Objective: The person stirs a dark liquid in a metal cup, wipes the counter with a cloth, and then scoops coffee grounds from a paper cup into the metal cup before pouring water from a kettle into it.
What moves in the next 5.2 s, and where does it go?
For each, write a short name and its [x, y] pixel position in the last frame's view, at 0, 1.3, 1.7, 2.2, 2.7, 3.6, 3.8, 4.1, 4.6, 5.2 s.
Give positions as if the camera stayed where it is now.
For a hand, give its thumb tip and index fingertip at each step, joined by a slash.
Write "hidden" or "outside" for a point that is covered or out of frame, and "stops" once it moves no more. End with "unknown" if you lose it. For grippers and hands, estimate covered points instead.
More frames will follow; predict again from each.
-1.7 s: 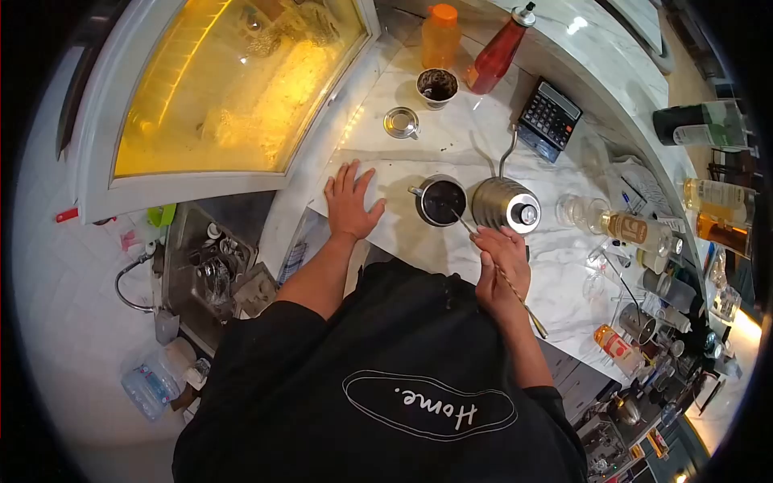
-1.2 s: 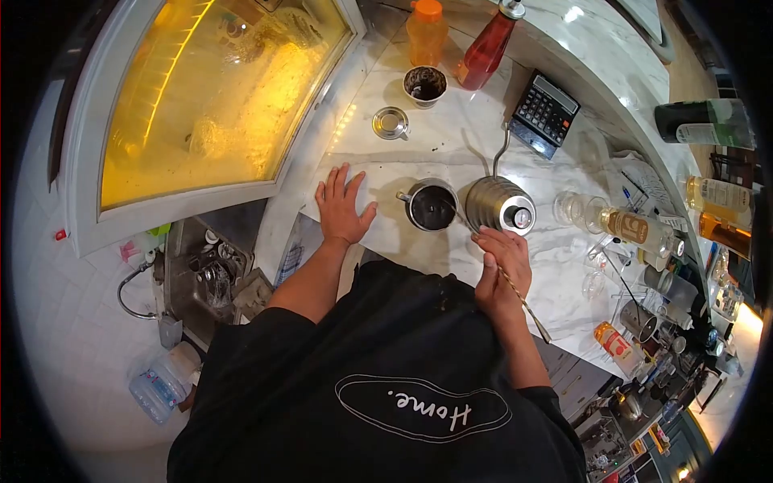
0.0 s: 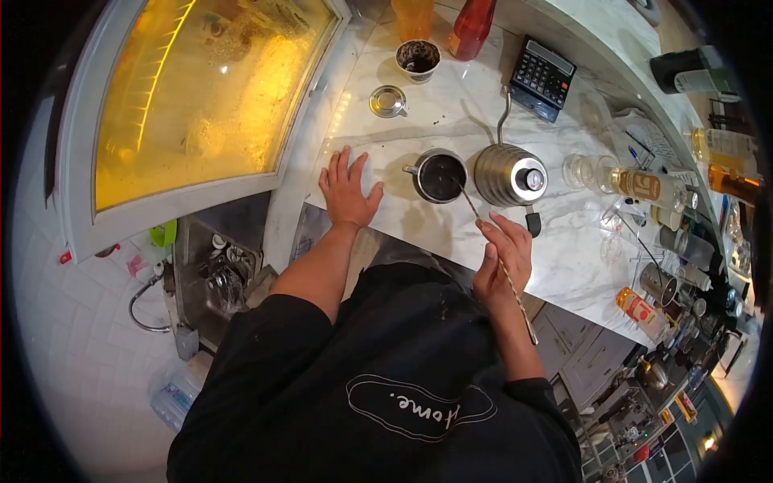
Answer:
long twisted bar spoon: [499, 261] [476, 266] [484, 268] [468, 273] [470, 267] [480, 267] [479, 264] [469, 270] [480, 263] [468, 268]
right hand: [484, 238]/[483, 226] [466, 236]/[465, 226] [473, 244]/[472, 231] [461, 247]/[459, 233] [462, 243]/[461, 228] [474, 247]/[470, 232] [471, 240]/[465, 225] [467, 246]/[458, 231] [475, 238]/[466, 223] [458, 244]/[454, 229]

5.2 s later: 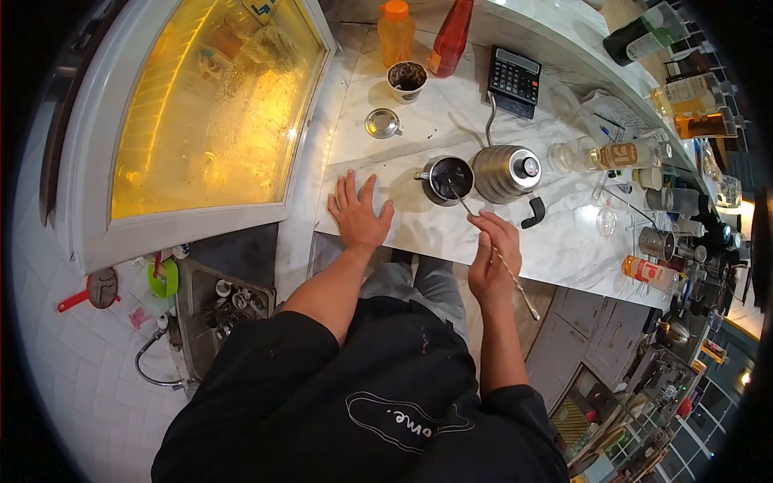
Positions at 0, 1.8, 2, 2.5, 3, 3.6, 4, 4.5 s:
long twisted bar spoon: [495, 251] [499, 254] [501, 246] [504, 252] [493, 255] [506, 250] [514, 242] [532, 228]
right hand: [481, 232]/[475, 218] [489, 232]/[482, 220] [487, 227]/[483, 214] [494, 231]/[485, 219] [487, 234]/[478, 221] [494, 231]/[488, 217] [504, 224]/[491, 212] [517, 216]/[508, 206]

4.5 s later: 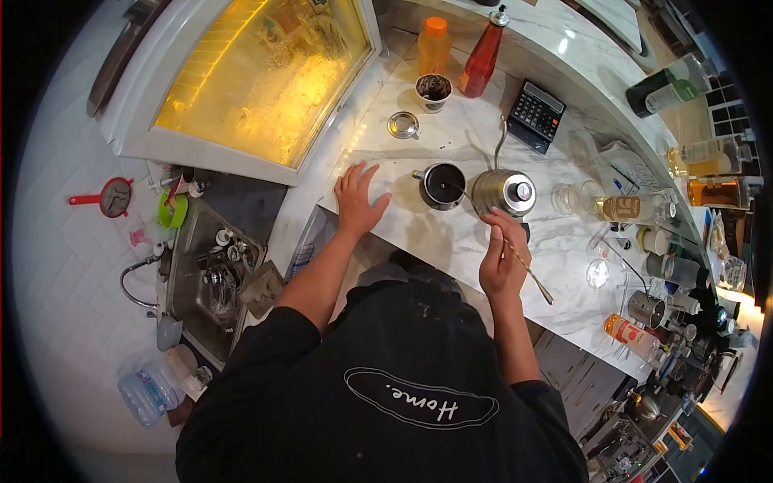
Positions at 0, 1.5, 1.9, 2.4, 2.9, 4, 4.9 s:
long twisted bar spoon: [505, 242] [498, 243] [477, 252] [482, 253] [479, 258] [498, 239] [491, 251]
round metal lid: [403, 124] [403, 124] [403, 124] [403, 124] [403, 124] [401, 123] [370, 156]
left hand: [388, 196]/[378, 167] [420, 185]/[422, 172] [420, 184]/[422, 172] [420, 185]/[423, 173] [410, 181]/[414, 156] [396, 148]/[395, 119] [367, 170]/[377, 140]
right hand: [493, 227]/[486, 216] [488, 226]/[481, 221] [479, 246]/[467, 234] [493, 261]/[482, 245] [493, 268]/[482, 252] [520, 257]/[506, 242] [516, 270]/[501, 253]

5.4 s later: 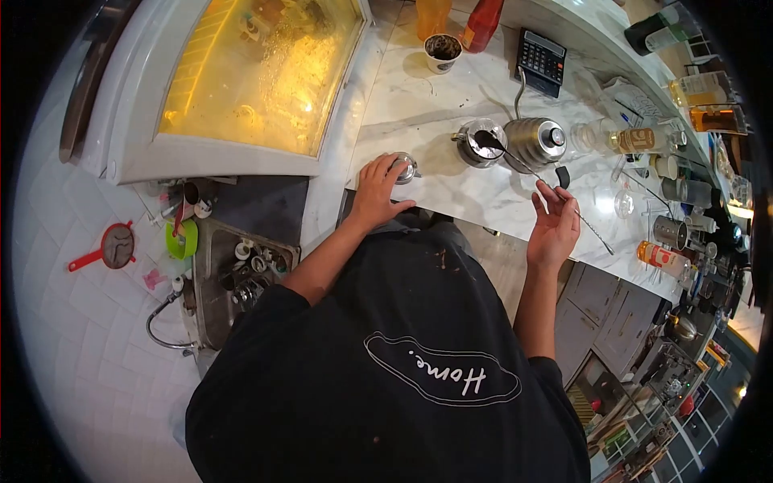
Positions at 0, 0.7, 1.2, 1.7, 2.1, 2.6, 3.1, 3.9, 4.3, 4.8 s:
long twisted bar spoon: [547, 188] [554, 197] [543, 212] [502, 212] [491, 209] [493, 216] [497, 220] [552, 201] [528, 199] [516, 209]
round metal lid: [402, 169] [421, 186] [434, 185] stops
metal filter press disc: [486, 139] [488, 147] [475, 164] [438, 186] stops
left hand: [409, 201]/[407, 165] [412, 191]/[413, 181] [420, 179]/[420, 170] [404, 175]/[400, 168] [406, 179]/[401, 168] [416, 197]/[413, 171] [423, 203]/[419, 168] [454, 151]/[451, 127] [458, 142]/[454, 132] [460, 142]/[449, 135]
right hand: [574, 201]/[557, 189] [578, 206]/[561, 195] [565, 220]/[549, 209] [515, 210]/[499, 206] [502, 207]/[486, 204] [503, 213]/[491, 209] [505, 217]/[494, 213] [549, 188]/[537, 179] [520, 185]/[517, 178] [509, 191]/[507, 182]

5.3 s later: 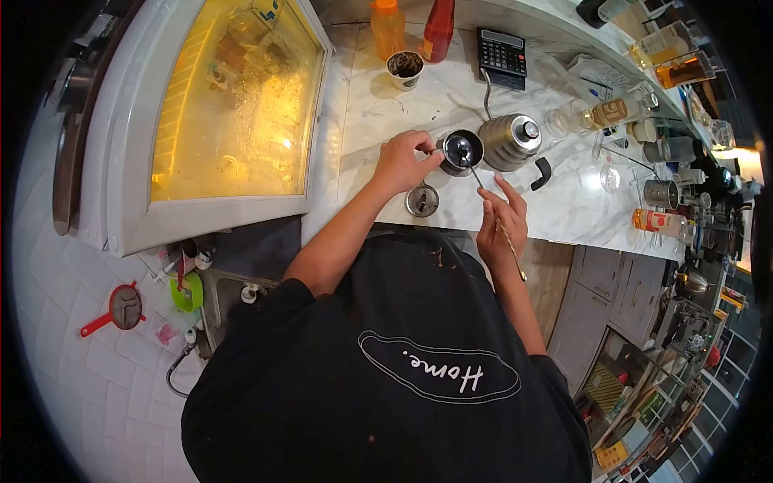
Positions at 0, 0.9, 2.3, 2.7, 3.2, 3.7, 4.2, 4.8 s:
long twisted bar spoon: [495, 215] [497, 220] [525, 196] [531, 186] [532, 181] [533, 182] stops
left hand: [440, 158]/[428, 153] [439, 157]/[428, 152] [436, 154]/[430, 156] [434, 154]/[431, 157] [439, 155]/[434, 160] [440, 155]/[438, 164] [449, 157]/[443, 171] [447, 160]/[441, 172]
right hand: [489, 199]/[482, 191] [487, 205]/[484, 197] [509, 185]/[506, 173] [517, 177]/[512, 168] [515, 173]/[511, 166] [517, 172]/[513, 165] stops

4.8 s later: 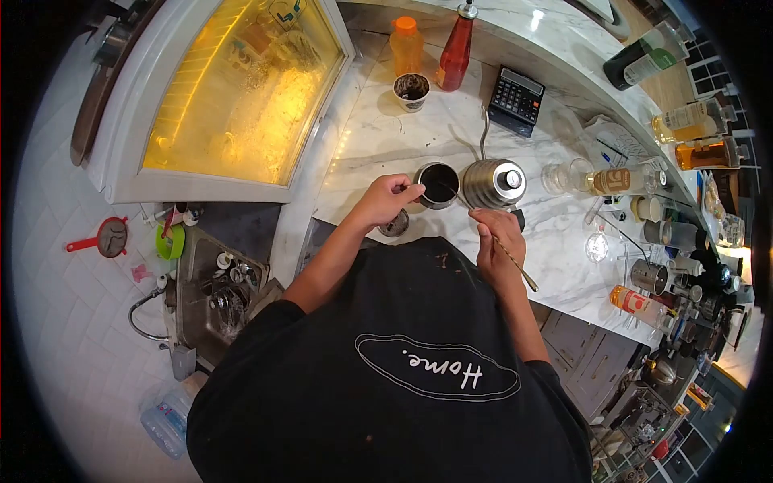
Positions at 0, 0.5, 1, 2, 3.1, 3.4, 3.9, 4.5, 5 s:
long twisted bar spoon: [493, 237] [493, 233] [491, 235] [492, 235] [496, 219] [496, 220] [499, 218] [502, 222] [503, 225]
right hand: [478, 223]/[475, 213] [479, 220]/[477, 213] [477, 223]/[475, 215] [478, 222]/[475, 216] [485, 206]/[477, 203] [485, 206]/[476, 203] [485, 204]/[479, 200] [486, 208]/[481, 204] [488, 212]/[482, 207]

